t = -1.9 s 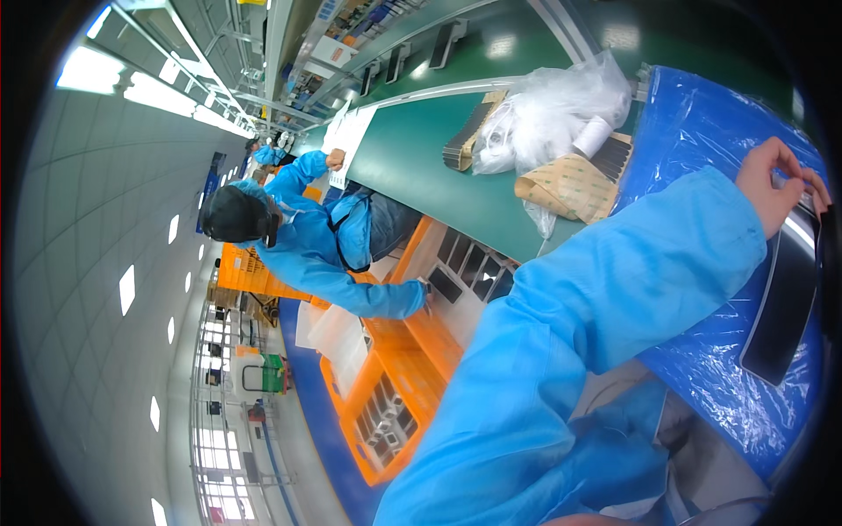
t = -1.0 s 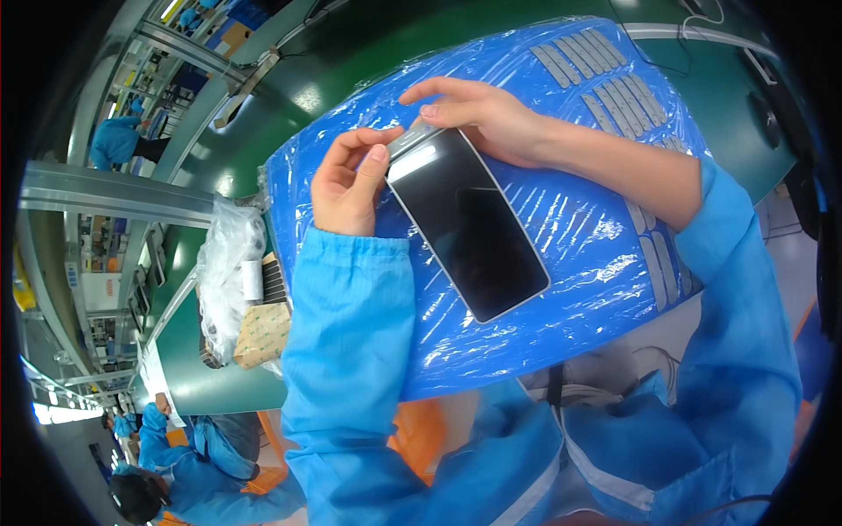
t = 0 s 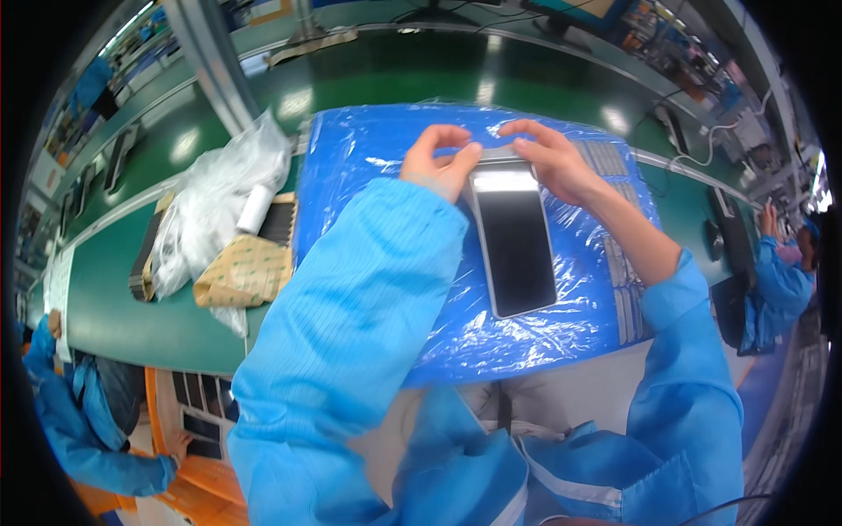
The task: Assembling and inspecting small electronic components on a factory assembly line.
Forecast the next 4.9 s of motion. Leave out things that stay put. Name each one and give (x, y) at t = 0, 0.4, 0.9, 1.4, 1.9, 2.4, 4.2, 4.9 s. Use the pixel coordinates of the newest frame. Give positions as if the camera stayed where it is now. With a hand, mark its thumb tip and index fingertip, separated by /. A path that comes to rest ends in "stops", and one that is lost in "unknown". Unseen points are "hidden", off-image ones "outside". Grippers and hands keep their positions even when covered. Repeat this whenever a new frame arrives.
white handheld terminal with black screen: (513, 234) (500, 68) (392, 57) stops
narrow gray strip: (583, 159) (583, 159) (583, 159) (583, 159) (583, 159) (583, 159) (587, 150) (454, 167)
left hand: (484, 149)/(473, 135) (472, 172)/(470, 160) (497, 193)/(501, 187) (469, 193)/(472, 188) (462, 195)/(468, 188) (463, 194)/(470, 189) (458, 208)/(464, 170) (449, 184)/(452, 172)
right hand: (520, 139)/(501, 134) (516, 19)/(511, 21) (504, 22)/(505, 24) (607, 195)/(599, 182) (600, 280)/(602, 238) (601, 276)/(606, 238) (580, 155)/(588, 133) (494, 169)/(493, 147)

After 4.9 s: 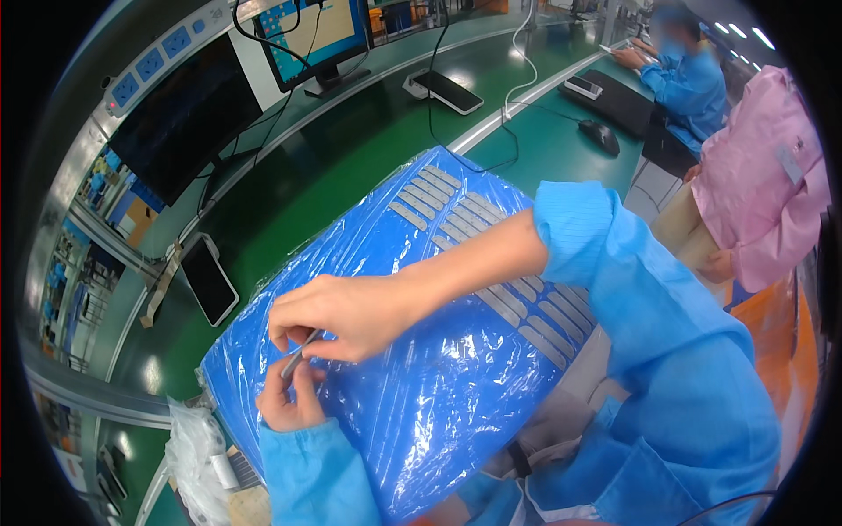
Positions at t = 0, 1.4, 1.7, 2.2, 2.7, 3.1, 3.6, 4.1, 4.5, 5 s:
white handheld terminal with black screen: (446, 91) (343, 252) (345, 378) (372, 381) (378, 365) (388, 364) (390, 364) (395, 366) (394, 362) (360, 374)
narrow gray strip: (299, 356) (268, 321) (283, 308) (319, 340) (320, 340) (317, 342) (315, 345) (320, 329) (317, 340) hidden
left hand: (309, 367)/(304, 355) (275, 353)/(274, 351) (277, 347)/(283, 348) (308, 358)/(311, 371) (311, 361)/(308, 384) (306, 361)/(301, 372) (305, 359)/(294, 356) (312, 348)/(301, 350) (311, 359)/(295, 358) (328, 392)/(264, 370)
right hand: (314, 352)/(294, 343) (413, 262)/(390, 193) (423, 382)/(383, 307) (327, 323)/(311, 289) (313, 325)/(309, 333) (311, 326)/(309, 334) (309, 331)/(306, 339) (313, 336)/(313, 337) (318, 319)/(304, 320) (336, 375)/(284, 319)

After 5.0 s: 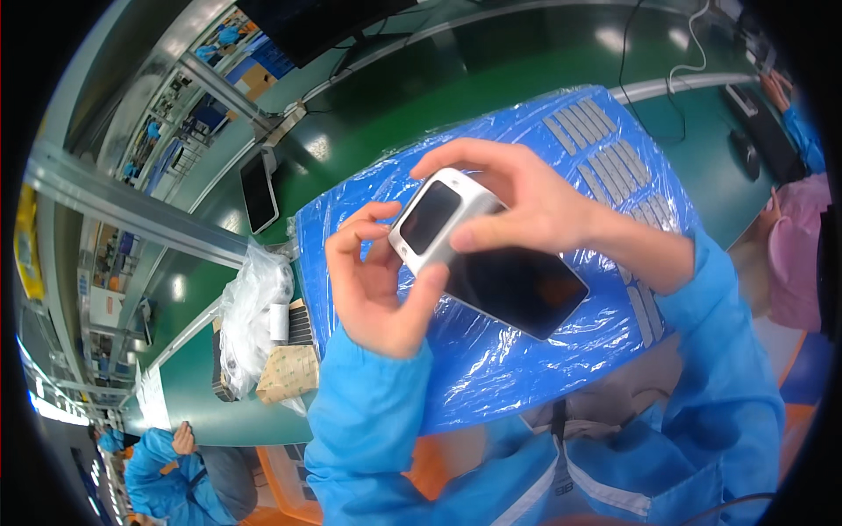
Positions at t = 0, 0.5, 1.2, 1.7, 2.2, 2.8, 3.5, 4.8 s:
white handheld terminal with black screen: (484, 256) (489, 270) (337, 110) (258, 195) stops
narrow gray strip: hidden hidden hidden hidden (617, 252) (618, 242) (620, 231) (348, 164)
left hand: (438, 266)/(378, 222) (483, 369)/(367, 280) (374, 214)/(357, 208) (398, 226)/(387, 213) (382, 231)/(378, 218) (375, 234)/(376, 221) (376, 235)/(377, 222) (331, 223)/(313, 213)
right hand: (459, 249)/(420, 178) (515, 346)/(437, 234) (326, 50)/(325, 70) (366, 53)/(366, 62) (582, 175)/(570, 140) (609, 269)/(602, 221) (631, 245)/(632, 222) (381, 176)/(377, 145)

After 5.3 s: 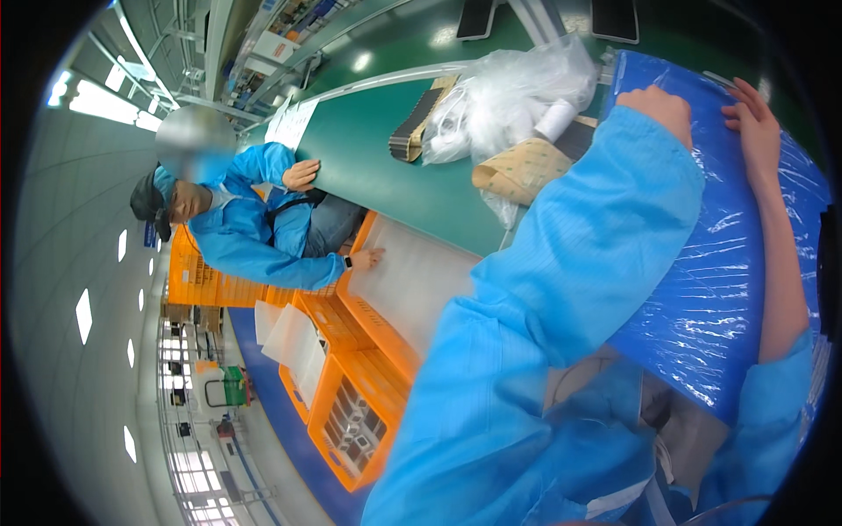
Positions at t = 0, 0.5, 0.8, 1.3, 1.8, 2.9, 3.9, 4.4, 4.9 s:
narrow gray strip: (720, 82) (717, 93) (708, 106) (699, 111) (694, 103) (699, 115) (694, 110) (698, 113) (682, 111)
left hand: (675, 129)/(673, 121) (679, 122)/(675, 116) (675, 106)/(670, 89) (685, 116)/(672, 100) (688, 118)/(677, 107) (685, 109)/(684, 97) unknown
right hand: (739, 102)/(731, 77) (740, 111)/(729, 91) (726, 102)/(717, 97) (718, 103)/(709, 99) (718, 108)/(704, 93) (721, 106)/(712, 97) (711, 97)/(707, 96) (715, 102)/(708, 98) (708, 103)/(702, 97)

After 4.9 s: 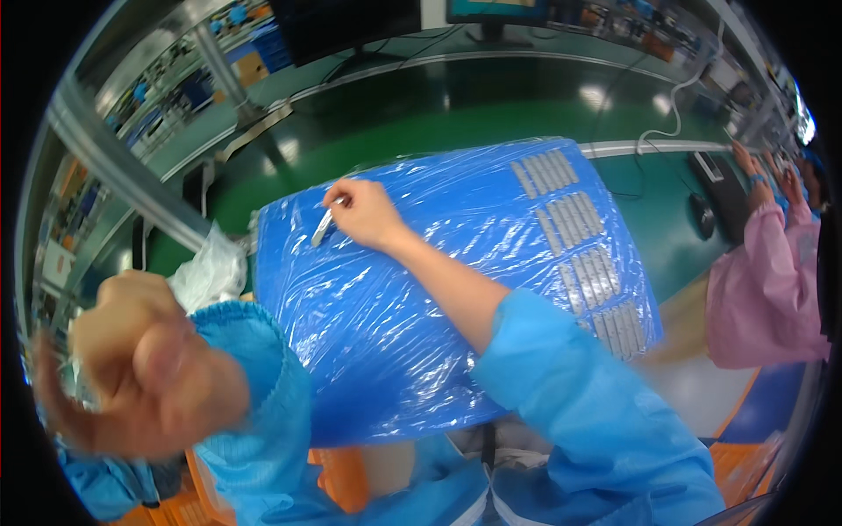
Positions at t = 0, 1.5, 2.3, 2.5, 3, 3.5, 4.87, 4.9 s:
narrow gray strip: (324, 225) (325, 206) (323, 208) (326, 209) (323, 212) (322, 211) (330, 212) (332, 211)
left hand: (170, 327)/(80, 294) (305, 231)/(300, 212) (295, 223)/(295, 215) (300, 225)/(296, 214) (300, 228)/(292, 215) (301, 225)/(293, 213) (317, 235)/(312, 219) (316, 235)/(311, 219)
right hand: (340, 202)/(335, 200) (345, 202)/(338, 190) (342, 204)/(335, 193) (342, 205)/(335, 195) (340, 207)/(335, 196) (339, 205)/(335, 196) (356, 194)/(348, 193) (356, 194)/(347, 192)

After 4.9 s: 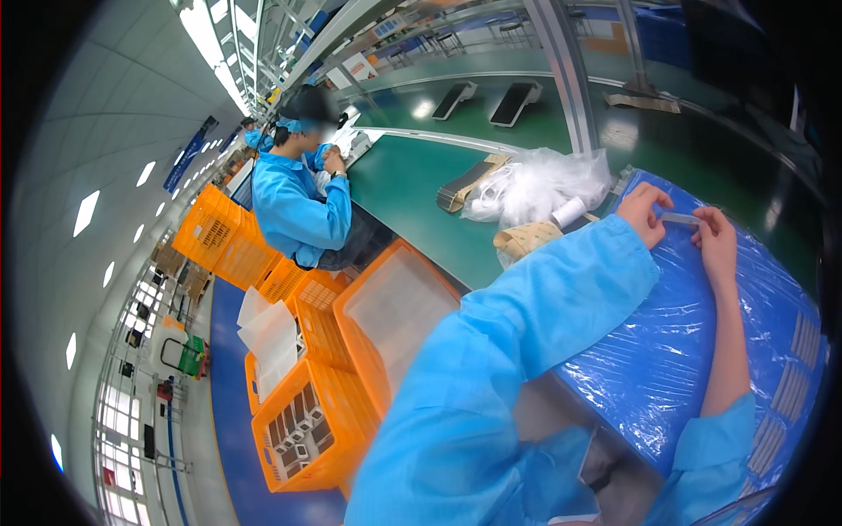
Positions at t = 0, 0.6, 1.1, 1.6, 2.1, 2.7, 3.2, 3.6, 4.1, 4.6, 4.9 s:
narrow gray strip: (679, 218) (679, 219) (655, 208) (665, 215) (685, 226) (716, 229) (699, 219) (707, 210) (703, 203) stops
left hand: (659, 224)/(665, 210) (658, 221)/(666, 215) (634, 210)/(639, 203) (640, 232)/(649, 217) (636, 232)/(650, 215) (668, 237)/(675, 219) (685, 232)/(679, 209) (688, 237)/(684, 217) (692, 245)/(694, 201) stops
right hand: (701, 222)/(695, 215) (698, 219)/(692, 213) (677, 214)/(673, 202) (675, 227)/(676, 223) (679, 228)/(689, 233) (711, 211)/(713, 220) (708, 203)/(705, 211) (711, 203)/(705, 203) (706, 208)/(702, 197) (702, 219)/(698, 202) (702, 224)/(697, 204)

